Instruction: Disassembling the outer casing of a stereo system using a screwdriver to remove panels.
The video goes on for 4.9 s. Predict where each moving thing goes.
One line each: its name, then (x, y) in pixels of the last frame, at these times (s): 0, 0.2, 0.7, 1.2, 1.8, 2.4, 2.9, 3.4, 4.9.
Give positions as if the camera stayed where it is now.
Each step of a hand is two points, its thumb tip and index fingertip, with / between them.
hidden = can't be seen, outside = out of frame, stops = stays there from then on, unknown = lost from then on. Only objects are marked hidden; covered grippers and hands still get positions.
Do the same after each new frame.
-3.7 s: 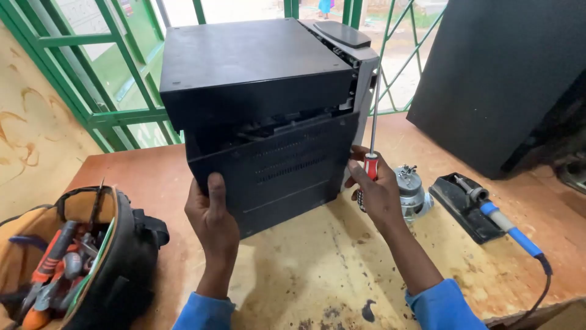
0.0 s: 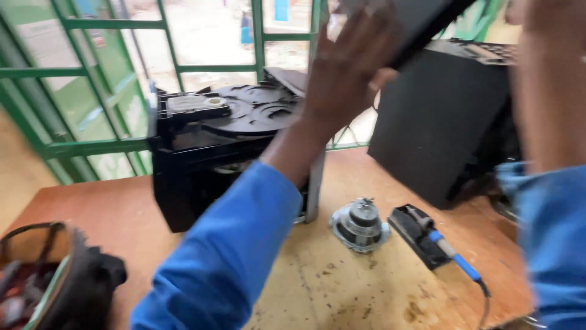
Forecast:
black stereo unit with silver front: (224, 151) (224, 151) (224, 151) (224, 151) (236, 154) (232, 162) (205, 175) stops
black stereo outer cover: (426, 23) (439, 34) stops
screwdriver with stars-and-stripes handle: hidden hidden hidden hidden (330, 174) (337, 184) (359, 233) (368, 245) (358, 238)
left hand: (385, 70)/(395, 36) (354, 177)/(343, 179) (233, 210)/(217, 217) (90, 109)/(108, 114) (140, 97)/(138, 91) (137, 101)/(130, 107) (291, 172)/(283, 179) (305, 164)/(321, 187) (311, 169)/(320, 183)

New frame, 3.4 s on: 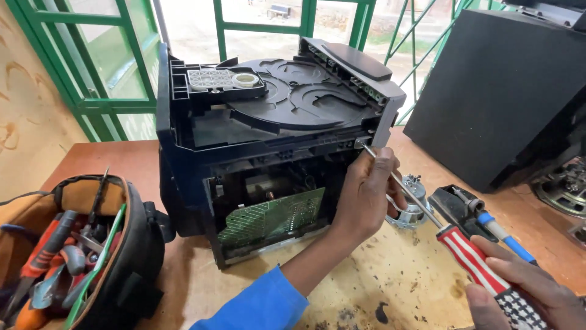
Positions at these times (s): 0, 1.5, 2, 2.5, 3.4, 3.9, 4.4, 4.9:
screwdriver with stars-and-stripes handle: (449, 234) (442, 227) (448, 225) (451, 220) (450, 223) (451, 221) (443, 224) (440, 226)
left hand: (388, 150)/(397, 173) (391, 154)/(396, 169) (399, 159)/(404, 172) (397, 158)/(403, 171) (399, 161)/(403, 171) (403, 164)/(408, 174) (396, 165)/(400, 164) (395, 161)/(395, 169)
right hand: (467, 286)/(480, 258) (511, 281)/(517, 249) (495, 295)/(535, 259) (486, 280)/(538, 261) (493, 283)/(530, 266) (489, 282)/(535, 259) (477, 276)/(529, 255) (462, 271)/(496, 263)

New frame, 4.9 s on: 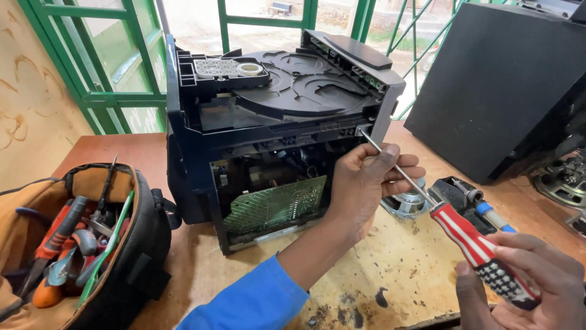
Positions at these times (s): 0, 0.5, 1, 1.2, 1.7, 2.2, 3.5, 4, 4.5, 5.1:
screwdriver with stars-and-stripes handle: (440, 210) (443, 209) (442, 209) (440, 212) (451, 213) (447, 213) (444, 205) (448, 202) (449, 203) (453, 204)
left hand: (397, 148)/(397, 157) (392, 145)/(394, 145) (392, 149)/(395, 140) (390, 151)/(381, 144) (392, 158)/(357, 127) (390, 166)/(363, 129) (386, 173)/(364, 132) (389, 176)/(363, 130) (388, 176)/(364, 134) (392, 177)/(367, 137)
right hand: (461, 252)/(493, 244) (471, 260)/(511, 245) (483, 249)/(509, 243) (466, 253)/(498, 250) (478, 255)/(508, 255) (474, 254)/(505, 252) (473, 254)/(513, 255) (500, 247)/(523, 235) (525, 241)/(517, 238) (510, 245)/(530, 238)

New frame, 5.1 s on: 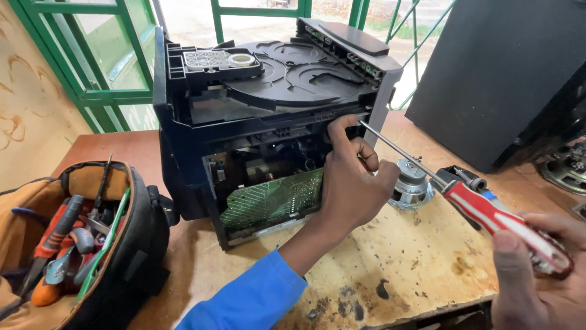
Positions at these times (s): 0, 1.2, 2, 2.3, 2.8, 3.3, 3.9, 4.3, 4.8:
screwdriver with stars-and-stripes handle: (451, 189) (452, 193) (452, 197) (454, 197) (455, 198) stops
right hand: (510, 229)/(531, 222) (527, 223)/(524, 217) (499, 238)/(523, 224) (544, 232)/(535, 217) (509, 234)/(518, 224) (525, 233)/(528, 222) (523, 242)/(530, 231) (482, 248)/(531, 230) (481, 246)/(522, 246)

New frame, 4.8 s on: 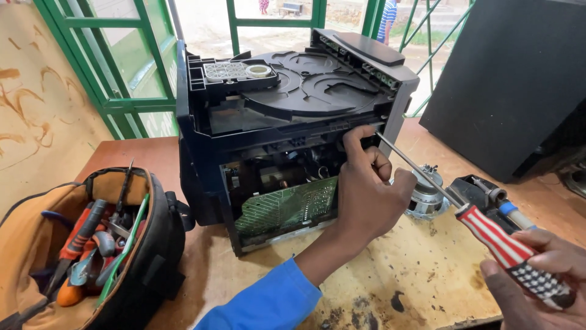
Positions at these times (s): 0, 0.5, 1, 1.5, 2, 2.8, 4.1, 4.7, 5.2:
screwdriver with stars-and-stripes handle: (466, 212) (488, 230) (542, 270) (557, 256) (524, 253) (527, 252) (497, 223) (443, 176) (404, 150)
left hand: (401, 173)/(377, 134) (410, 174)/(395, 153) (450, 175)/(456, 192) (446, 184)/(433, 176) (435, 192)/(423, 178) (440, 190)/(435, 174) (441, 195)/(442, 175) (149, 165)/(142, 180) (159, 55)/(168, 47)
right hand: (491, 257)/(535, 258) (512, 278)/(555, 275) (572, 320)/outside (575, 301)/outside (545, 293)/(566, 302) (547, 290)/(570, 300) (525, 258)/(490, 241) (400, 194)/(409, 193) (371, 162)/(378, 173)

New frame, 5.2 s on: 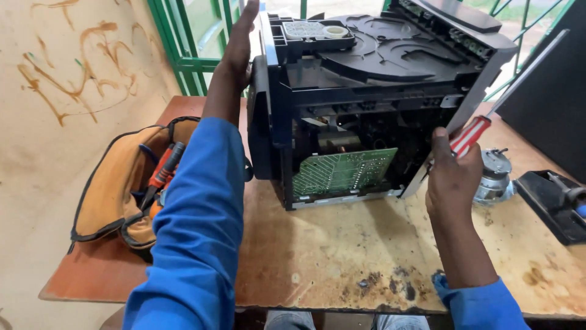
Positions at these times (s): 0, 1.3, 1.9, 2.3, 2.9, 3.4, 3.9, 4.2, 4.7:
black stereo unit with silver front: (362, 105) (361, 101) (364, 106) (390, 103) (385, 96) (386, 95) stops
screwdriver with stars-and-stripes handle: (483, 121) (469, 66) (447, 178) (475, 149) (479, 143) (464, 153) (464, 155) (493, 154) (535, 185)
black and tan tool bag: (146, 183) (146, 183) (146, 183) (146, 183) (146, 183) (185, 157) (219, 158) stops
left hand: (254, 6)/(255, 1) (320, 79)/(286, 63) (313, 87)/(276, 68) (355, 97)/(315, 84) (320, 103)/(296, 89) (258, 125)/(251, 127) (271, 130)/(263, 137) (361, 156)/(354, 165) (497, 107)/(488, 103)
right hand: (442, 131)/(447, 143) (457, 77)/(467, 77) (410, 181)/(417, 195) (442, 155)/(450, 170) (449, 146)/(450, 165) (438, 153)/(447, 174) (439, 156)/(439, 174) (473, 163)/(471, 169) (541, 221)/(563, 206)

